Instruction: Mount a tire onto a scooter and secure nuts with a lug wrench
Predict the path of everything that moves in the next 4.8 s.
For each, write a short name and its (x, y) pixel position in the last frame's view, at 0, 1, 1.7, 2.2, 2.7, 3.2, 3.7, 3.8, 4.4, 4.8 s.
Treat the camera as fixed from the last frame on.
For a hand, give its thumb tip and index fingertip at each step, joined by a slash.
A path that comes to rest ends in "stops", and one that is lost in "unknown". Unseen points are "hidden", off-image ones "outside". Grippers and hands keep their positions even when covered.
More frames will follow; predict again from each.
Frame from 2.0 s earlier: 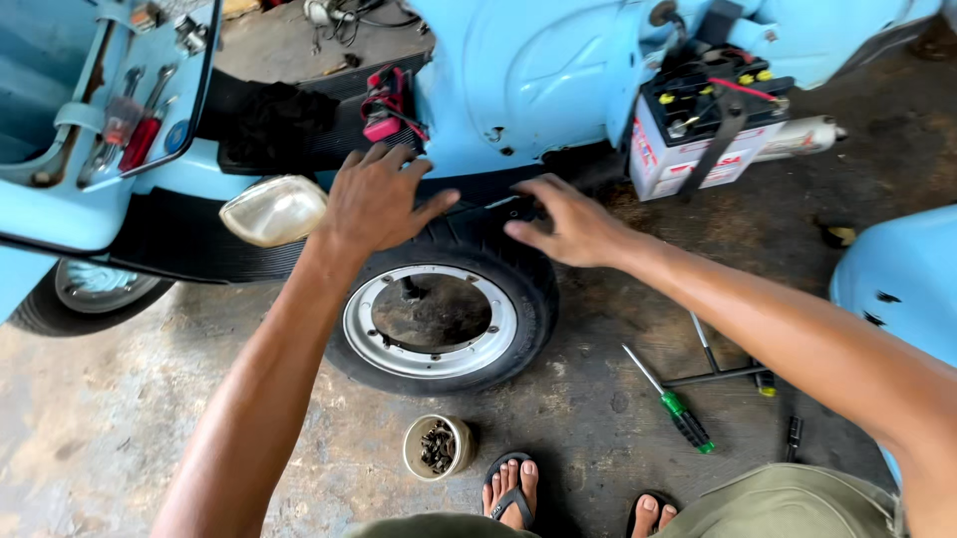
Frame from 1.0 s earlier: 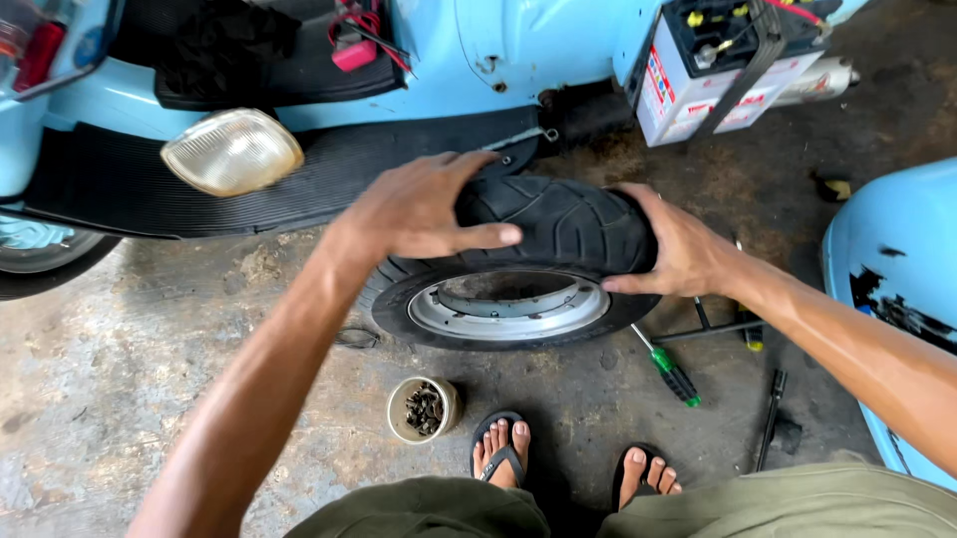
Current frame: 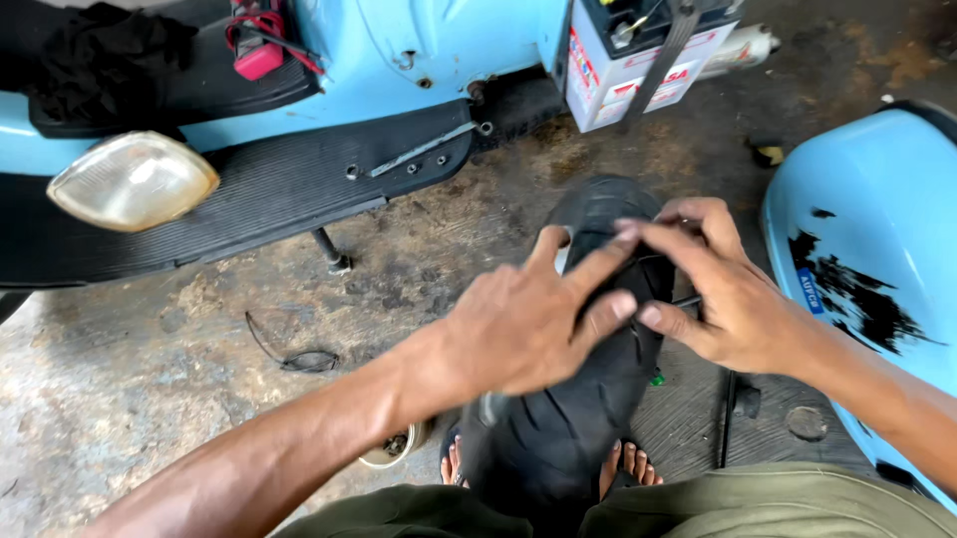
black tire on a silver rim: (565, 351) (580, 296) outside (712, 34) outside outside outside outside outside outside
left hand: (628, 305)/(625, 216) (524, 254)/(505, 172) outside outside outside outside outside outside outside (512, 6)/outside
right hand: (648, 309)/(633, 226) (697, 339)/(739, 295) outside outside outside outside outside outside outside outside

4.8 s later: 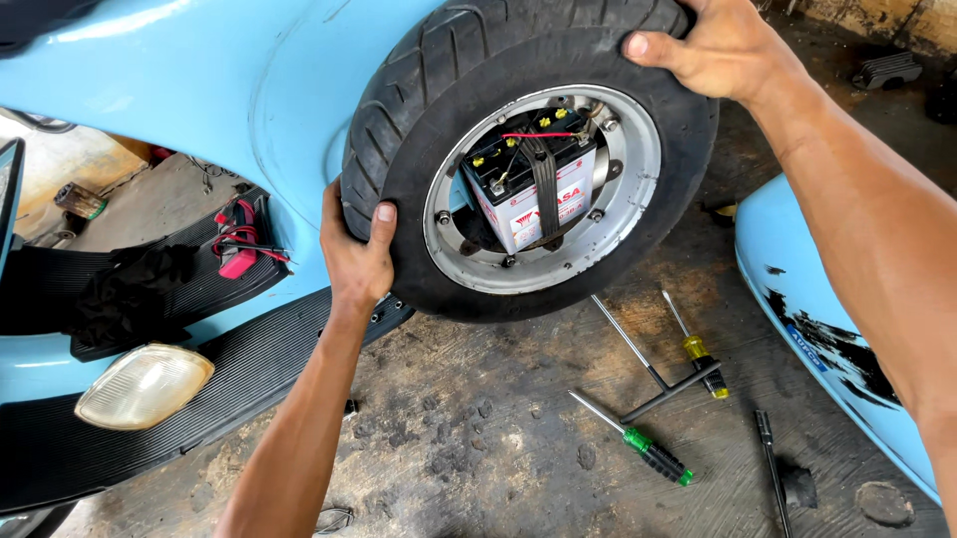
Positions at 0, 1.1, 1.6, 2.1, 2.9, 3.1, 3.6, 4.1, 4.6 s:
black tire on a silver rim: (531, 160) (521, 160) (566, 206) (556, 214) (548, 172) (544, 171) (548, 158) (550, 156) (549, 165)
left hand: (388, 204)/(359, 175) (349, 175)/(321, 140) (341, 189)/(312, 108) (469, 157)/(378, 70) (477, 110)/(397, 49) (458, 122)/(382, 69) (459, 124)/(380, 66) (442, 136)/(373, 89) (451, 157)/(375, 106)

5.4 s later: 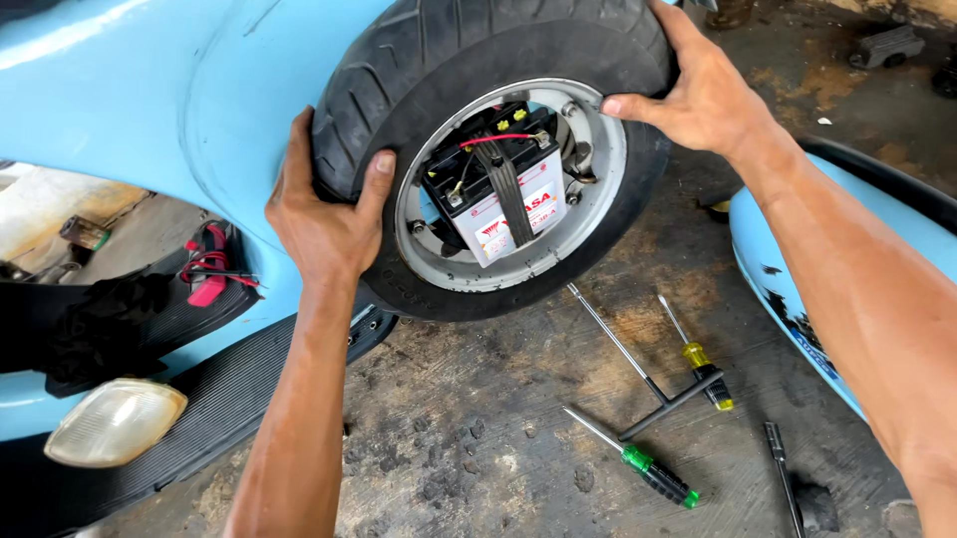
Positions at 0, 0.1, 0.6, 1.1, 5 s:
left hand: (388, 152)/(309, 107) (381, 149)/(304, 105) (378, 142)/(301, 94) (401, 120)/(318, 70) (402, 117)/(327, 66)
right hand: (612, 107)/(645, 1) (607, 104)/outside (598, 107)/(619, 27) (604, 113)/(629, 37) unknown

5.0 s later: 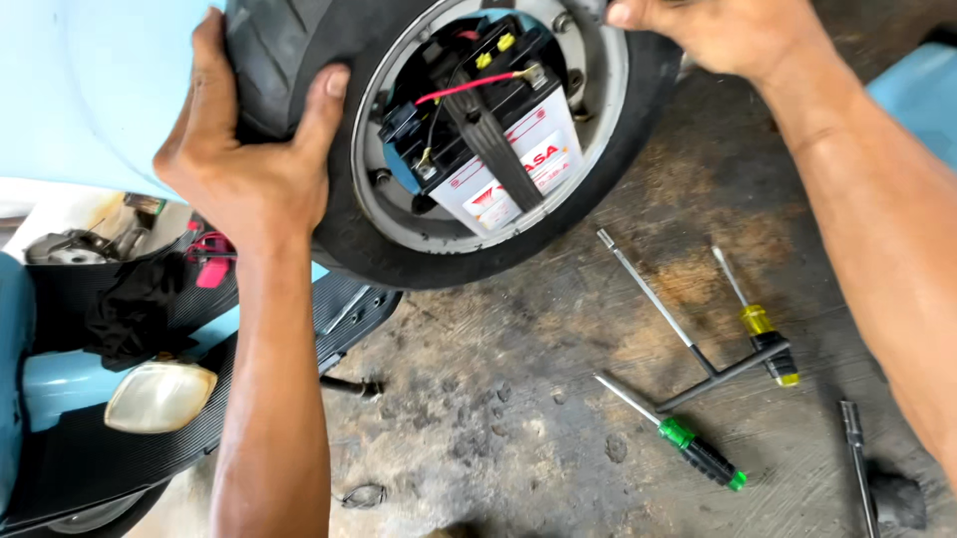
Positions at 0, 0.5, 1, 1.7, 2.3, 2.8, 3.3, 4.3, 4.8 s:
black tire on a silver rim: (461, 108) (459, 97) (465, 90) (451, 71) (440, 80) (438, 86) (445, 90) (446, 109) (443, 103)
left hand: (333, 73)/(207, 18) (343, 66)/(210, 16) (352, 71)/(219, 23) (315, 183)/(224, 195) (317, 178)/(242, 184) (320, 185)/(250, 190) (351, 195)/(270, 215) (363, 183)/(277, 209) (359, 181)/(279, 206)

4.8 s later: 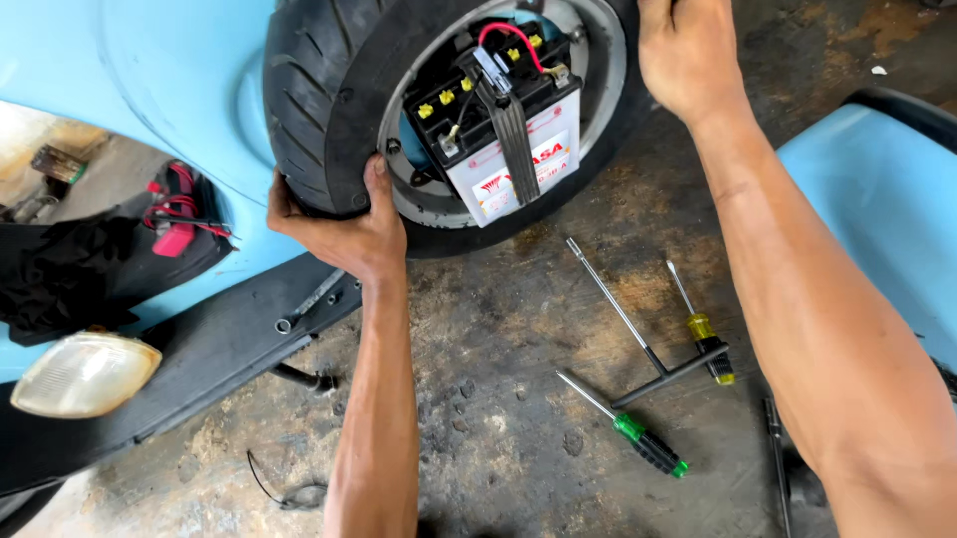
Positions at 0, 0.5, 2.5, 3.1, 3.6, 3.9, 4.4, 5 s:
black tire on a silver rim: (467, 97) (471, 100) (474, 93) (492, 77) (480, 83) (480, 65) (498, 40) (508, 44)
left hand: (376, 160)/(283, 176) (393, 149)/(281, 171) (366, 181)/(281, 177) (302, 232)/(324, 174) (286, 198)/(284, 161) (300, 223)/(308, 181) (468, 239)/(482, 239) (401, 234)/(377, 246)

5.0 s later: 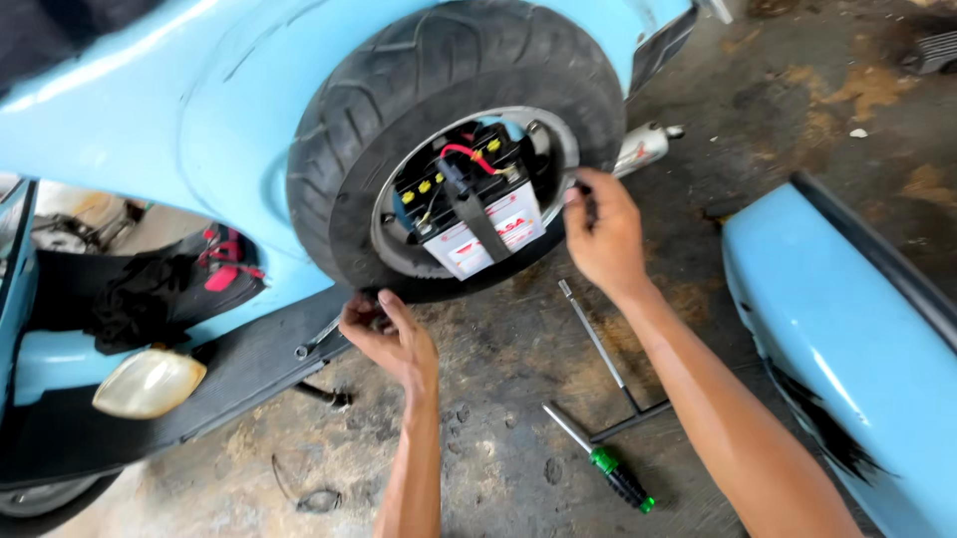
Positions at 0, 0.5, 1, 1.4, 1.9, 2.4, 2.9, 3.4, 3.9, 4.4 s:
black tire on a silver rim: (456, 157) (449, 172) (432, 203) (405, 223) (405, 223) (416, 187) (439, 200) (421, 209) stops
small metal nut: hidden (337, 332) (334, 331) (332, 330) (330, 330) (345, 307) (374, 266) hidden hidden hidden
left hand: (383, 291)/(365, 299) (377, 232)/(278, 232) (361, 245)/(280, 239) (328, 345)/(316, 333) (300, 344)/(293, 332) (321, 271)/(327, 250) (385, 228)/(321, 188) (365, 224)/(260, 181) (359, 237)/(260, 179) (358, 233)/(258, 180)
right hand: (569, 196)/(565, 176) (583, 182)/(639, 148) (582, 168)/(619, 135) (491, 331)/(487, 321) (351, 345)/(362, 333) (355, 314)/(354, 295) (396, 256)/(402, 244) (382, 201)/(380, 193) (383, 197)/(375, 187) (383, 193)/(379, 187)

